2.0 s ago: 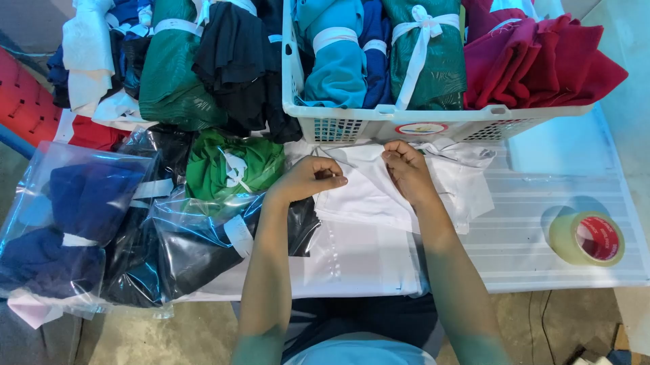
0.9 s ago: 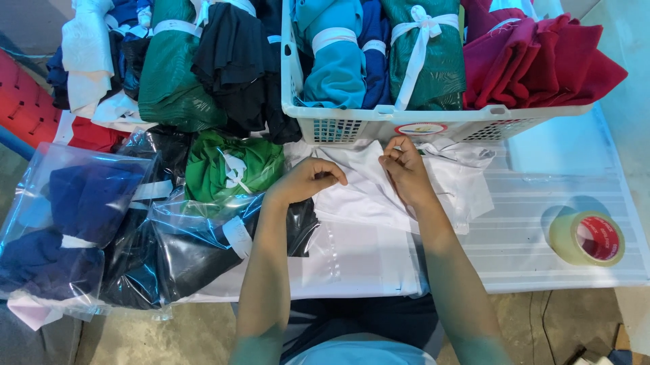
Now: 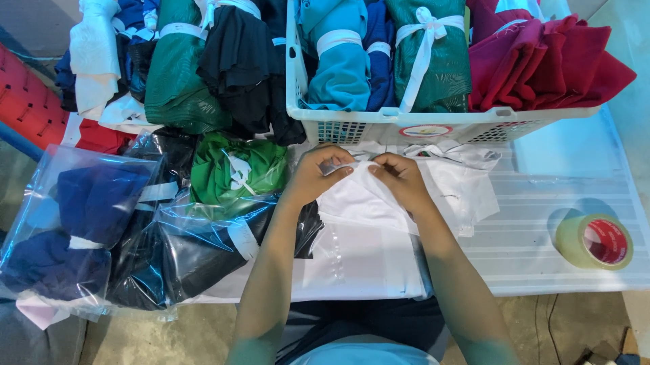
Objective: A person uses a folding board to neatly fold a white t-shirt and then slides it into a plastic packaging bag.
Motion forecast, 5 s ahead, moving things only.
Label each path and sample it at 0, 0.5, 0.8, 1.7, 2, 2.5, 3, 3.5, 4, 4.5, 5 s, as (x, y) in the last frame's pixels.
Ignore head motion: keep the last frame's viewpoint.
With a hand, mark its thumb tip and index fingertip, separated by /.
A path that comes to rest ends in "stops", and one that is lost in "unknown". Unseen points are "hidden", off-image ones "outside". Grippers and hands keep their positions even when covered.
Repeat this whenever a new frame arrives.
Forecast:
left hand: (352, 170)/(352, 162) (355, 218)/(354, 206) (356, 208)/(356, 206) (358, 203)/(360, 193) (348, 209)/(354, 196) (341, 177)/(352, 173) (354, 168)/(359, 158) (359, 175)/(358, 148) (338, 216)/(343, 202) (330, 200)/(340, 196) (328, 184)/(339, 190)
right hand: (371, 167)/(370, 167) (386, 156)/(391, 151) (388, 155)/(375, 151) (388, 158)/(377, 157) (388, 158)/(378, 157) (393, 160)/(381, 158) (355, 182)/(355, 173) (360, 173)/(362, 178) (386, 150)/(383, 142) stops

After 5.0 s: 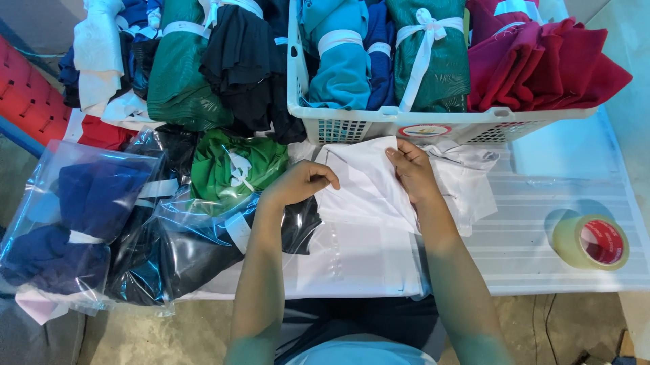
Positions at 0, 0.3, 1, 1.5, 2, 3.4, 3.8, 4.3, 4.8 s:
left hand: (328, 182)/(339, 187) (332, 187)/(342, 179) (360, 157)/(361, 156) (364, 162)/(361, 159) (364, 162)/(359, 158) (363, 161)/(363, 143) (329, 208)/(332, 201) (333, 195)/(334, 191) (321, 176)/(321, 172)
right hand: (388, 149)/(385, 142) (387, 149)/(384, 142) (385, 151)/(383, 144) (376, 160)/(373, 157) (370, 165)/(371, 158) (383, 157)/(370, 153) (384, 154)/(375, 148) stops

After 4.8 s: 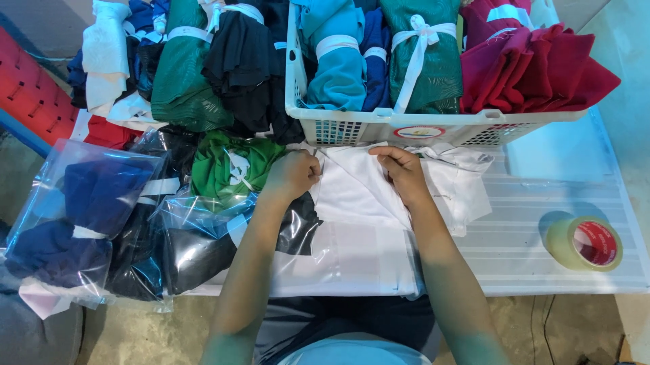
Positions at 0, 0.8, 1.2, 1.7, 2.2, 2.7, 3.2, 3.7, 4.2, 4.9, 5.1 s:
left hand: (319, 176)/(320, 173) (336, 214)/(345, 197) (350, 167)/(354, 168) (342, 190)/(347, 180) (360, 160)/(364, 159) (346, 143)/(341, 140) (328, 207)/(328, 205) (331, 190)/(334, 183) (337, 178)/(348, 177) (323, 188)/(331, 182) (327, 191)/(334, 186)
right hand: (380, 157)/(371, 151) (415, 147)/(402, 137) (409, 150)/(395, 140) (407, 150)/(390, 143) (391, 152)/(376, 146) (377, 161)/(376, 156) (389, 151)/(385, 145) (386, 152)/(383, 146) (372, 165)/(378, 163) (376, 164)/(373, 155) (390, 155)/(386, 148)

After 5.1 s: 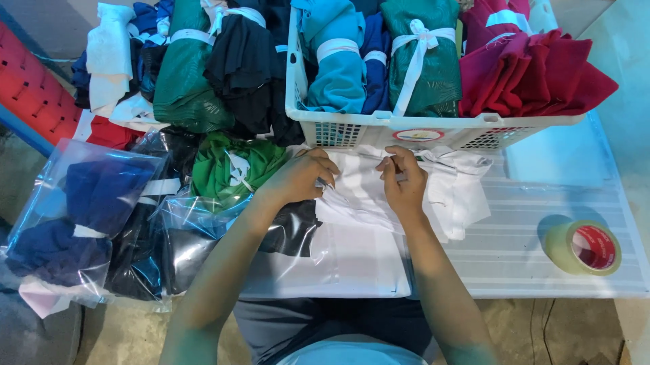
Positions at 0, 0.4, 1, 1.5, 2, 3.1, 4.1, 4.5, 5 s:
left hand: (327, 194)/(333, 188) (357, 162)/(357, 157) (344, 160)/(335, 160) (343, 168)/(356, 169) (352, 174)/(352, 170) (348, 172)/(356, 171) (343, 168)/(353, 167) (342, 167)/(353, 168) (340, 160)/(351, 163)
right hand: (390, 159)/(386, 151) (358, 188)/(361, 179) (332, 207)/(333, 208) (338, 202)/(337, 202) (362, 166)/(359, 171) (366, 180)/(364, 173) (333, 216)/(331, 214) (336, 216)/(334, 214) (371, 169)/(364, 171)

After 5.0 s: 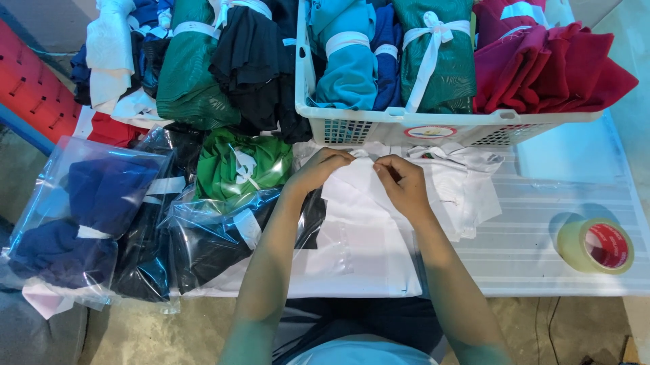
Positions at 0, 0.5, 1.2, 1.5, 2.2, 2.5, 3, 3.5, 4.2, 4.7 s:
stack of white fabric pieces: (388, 199) (388, 197) (400, 195) (400, 194) (388, 195) (389, 196) (401, 193) stops
left hand: (348, 156)/(359, 159) (354, 167)/(357, 158) (351, 165)/(366, 168) (350, 167)/(364, 168) (360, 172)/(361, 169) (358, 167)/(364, 158) (348, 163)/(362, 166) (357, 160)/(366, 163) (363, 178)/(366, 161) (354, 180)/(365, 149)
right hand: (379, 165)/(372, 167) (377, 161)/(374, 163) (338, 211)/(339, 211) (355, 183)/(351, 192) (379, 160)/(376, 154) (378, 159)/(378, 152) (348, 184)/(350, 178) (350, 175)/(351, 175) (358, 170)/(355, 173) (410, 150)/(405, 150)

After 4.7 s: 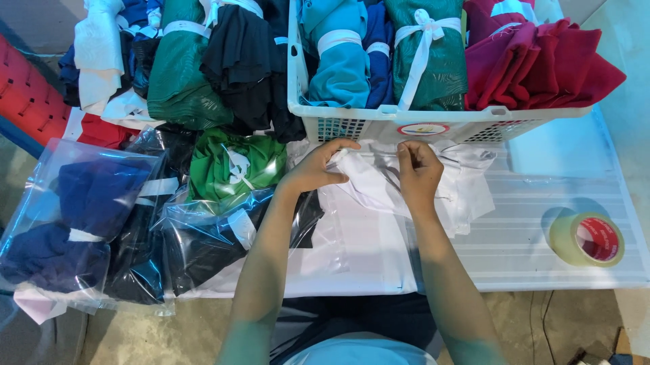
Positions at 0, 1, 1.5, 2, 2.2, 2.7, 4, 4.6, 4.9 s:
stack of white fabric pieces: (398, 189) (390, 190) (379, 186) (371, 196) (368, 192) (373, 205) (381, 197) stops
left hand: (349, 178)/(360, 147) (357, 164)/(358, 145) (335, 157)/(350, 145) (322, 212)/(327, 207) (321, 208)/(326, 202) (325, 227)/(331, 221) (337, 184)/(338, 174) (338, 169)/(340, 167) (342, 161)/(342, 170)
right hand: (405, 147)/(400, 147) (391, 167)/(388, 161) (412, 170)/(416, 164) (414, 219)/(409, 211) (419, 215)/(411, 207) (428, 234)/(419, 229) (423, 188)/(420, 180) (371, 171)/(369, 169) (376, 180)/(377, 181)

